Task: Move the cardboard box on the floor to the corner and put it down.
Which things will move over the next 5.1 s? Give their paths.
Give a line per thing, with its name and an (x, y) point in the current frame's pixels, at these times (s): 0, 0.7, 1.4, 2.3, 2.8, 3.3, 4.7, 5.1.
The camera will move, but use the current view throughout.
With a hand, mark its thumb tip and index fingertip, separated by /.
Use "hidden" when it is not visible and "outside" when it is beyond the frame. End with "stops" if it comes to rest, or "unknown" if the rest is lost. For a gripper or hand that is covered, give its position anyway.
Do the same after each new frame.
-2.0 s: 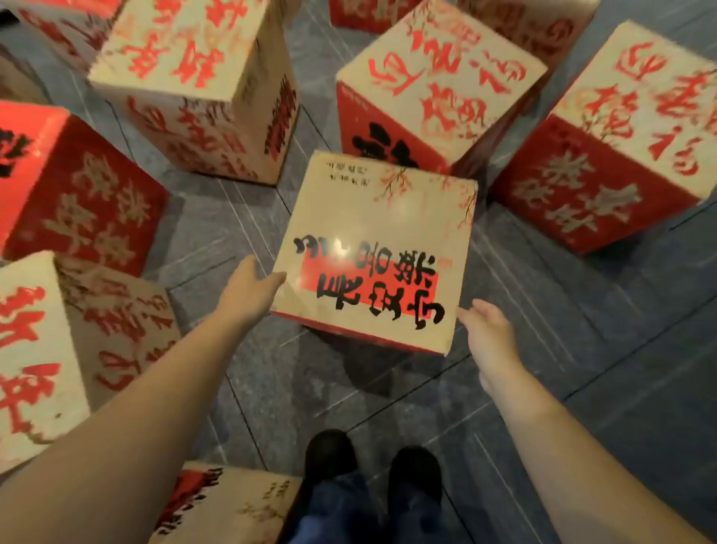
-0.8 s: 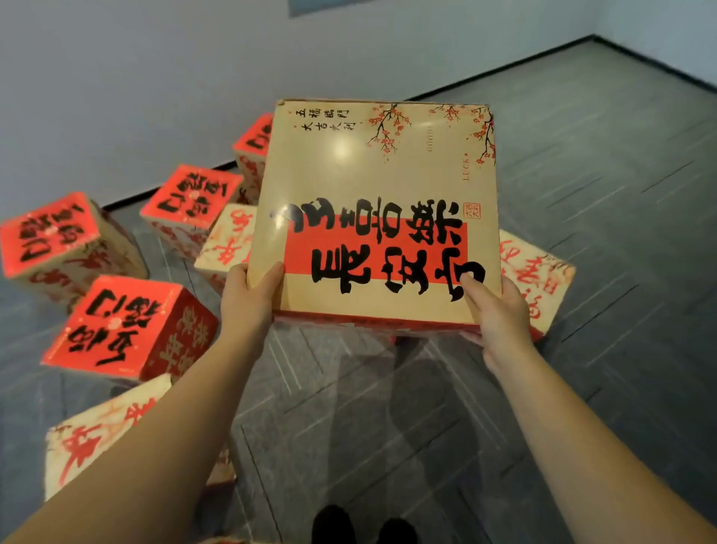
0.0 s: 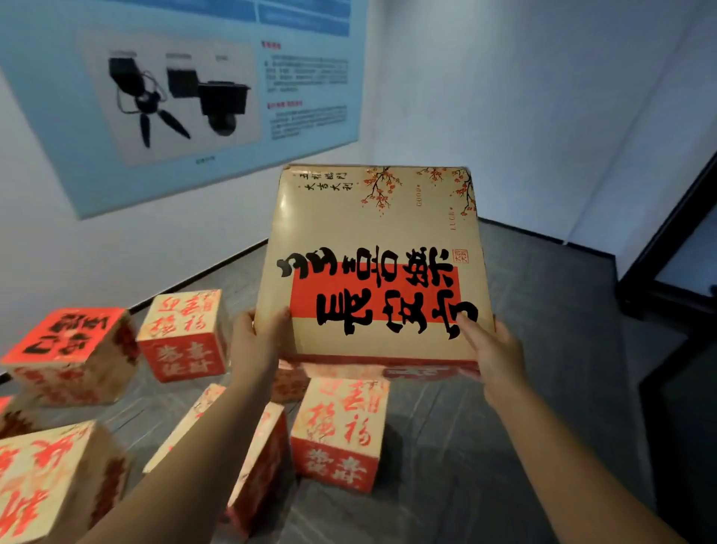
tan and red cardboard box with black calligraphy: (375, 267) (488, 179) (471, 136) (425, 113) (408, 110) (397, 106) (377, 162) (376, 178)
left hand: (281, 302)/(266, 306) (434, 192)/(416, 198) (441, 140)/(429, 145) (406, 116)/(398, 120) (391, 112)/(386, 115) (383, 106)/(379, 109) (364, 156)/(361, 159) (363, 173)/(363, 173)
right hand: (459, 311)/(465, 304) (552, 204)/(557, 202) (512, 146)/(513, 146) (451, 117)/(453, 116) (429, 112)/(430, 112) (415, 106)/(415, 107) (386, 159)/(387, 160) (384, 176)/(384, 176)

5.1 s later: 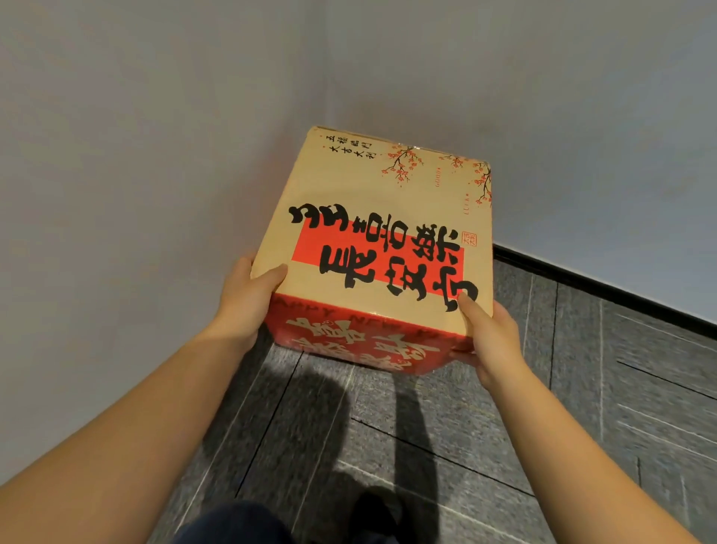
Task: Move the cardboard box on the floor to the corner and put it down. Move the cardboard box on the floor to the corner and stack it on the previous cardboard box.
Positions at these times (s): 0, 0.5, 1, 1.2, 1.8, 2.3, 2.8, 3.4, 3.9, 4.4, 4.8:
tan and red cardboard box with black calligraphy: (379, 247) (368, 239) (362, 212) (364, 212) (369, 226) (369, 226) (369, 226) hidden hidden hidden hidden
left hand: (284, 265)/(281, 252) (299, 260)/(299, 263) (299, 216)/(307, 223) (304, 223)/(310, 230) unknown
right hand: (461, 292)/(459, 290) (445, 302)/(449, 294) (430, 260)/(439, 257) (431, 264)/(437, 264) unknown

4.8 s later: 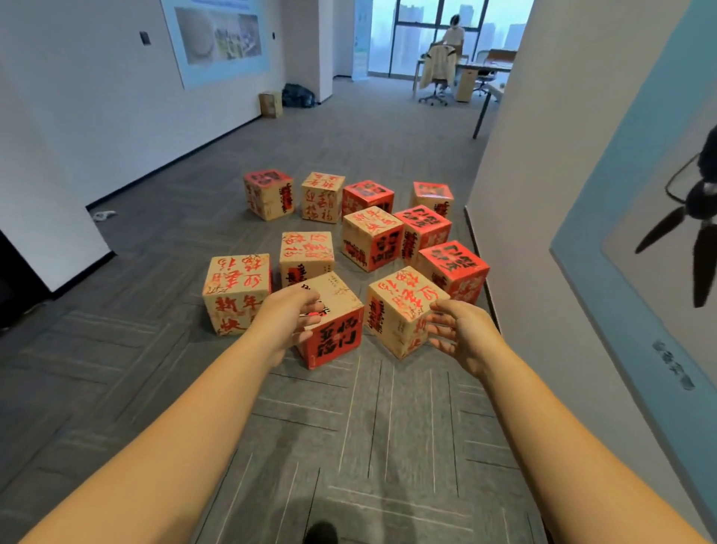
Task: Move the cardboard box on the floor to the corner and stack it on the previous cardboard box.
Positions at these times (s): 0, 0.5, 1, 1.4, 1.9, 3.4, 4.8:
tan and red cardboard box with black calligraphy: (327, 319) (327, 319) (327, 319) (327, 319) (320, 309) (273, 213) outside
left hand: (316, 290)/(323, 289) (317, 208)/(322, 211) (313, 231)/(315, 231) (310, 281)/(312, 281) (306, 320)/(301, 323) (274, 219)/(265, 224) outside
right hand: (431, 302)/(426, 306) (386, 209)/(384, 211) (360, 221)/(359, 221) (356, 265)/(356, 266) (352, 302)/(352, 303) (325, 182)/(324, 180) outside

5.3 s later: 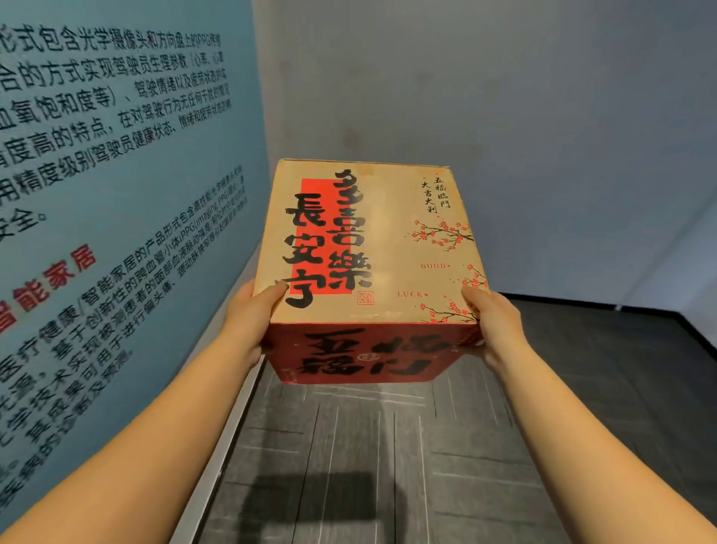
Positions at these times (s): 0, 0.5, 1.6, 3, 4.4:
tan and red cardboard box with black calligraphy: (370, 267) (362, 197) (328, 179) (324, 233) (315, 231)
left hand: (284, 280)/(284, 273) (311, 207)/(309, 204) (299, 190)/(296, 192) (302, 244)/(290, 252) (289, 235)/(285, 235)
right hand: (463, 287)/(461, 288) (419, 206)/(417, 207) (360, 183)/(359, 186) (349, 240)/(350, 240) (338, 240)/(340, 240)

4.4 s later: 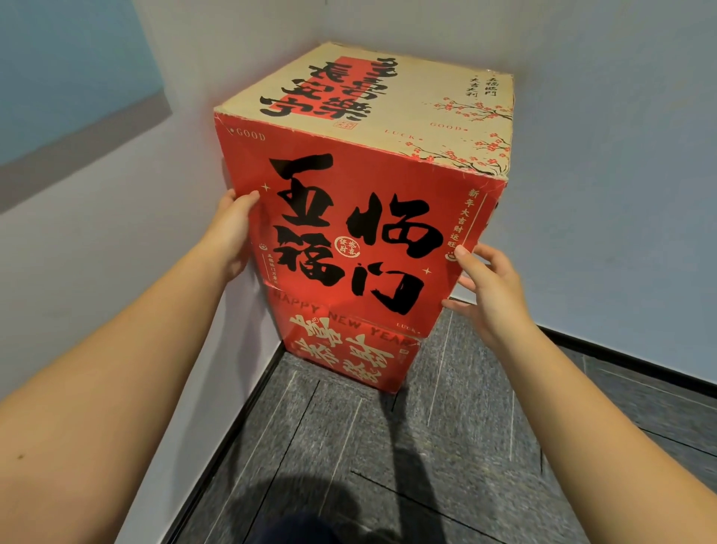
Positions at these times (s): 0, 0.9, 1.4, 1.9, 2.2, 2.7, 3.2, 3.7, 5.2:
tan and red cardboard box with black calligraphy: (364, 188) (362, 165) stops
left hand: (259, 193)/(256, 187) (273, 165)/(280, 168) unknown
right hand: (455, 246)/(460, 240) (502, 218)/(510, 210) unknown

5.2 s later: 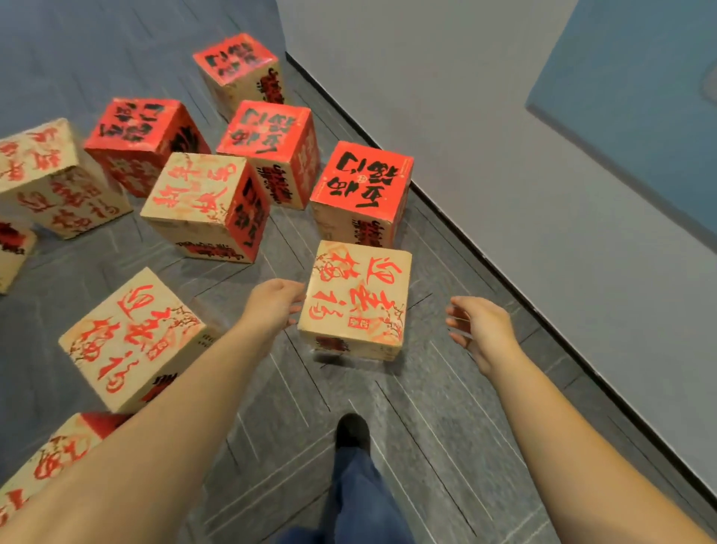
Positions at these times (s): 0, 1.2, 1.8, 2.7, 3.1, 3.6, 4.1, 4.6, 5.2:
tan cardboard box with red calligraphy: (356, 299) (356, 279) (364, 180) hidden hidden hidden hidden hidden hidden
left hand: (302, 281)/(307, 286) (303, 299)/(301, 293) (235, 201)/(241, 189) unknown
right hand: (452, 299)/(452, 301) (390, 312)/(390, 310) (436, 240)/(439, 233) unknown

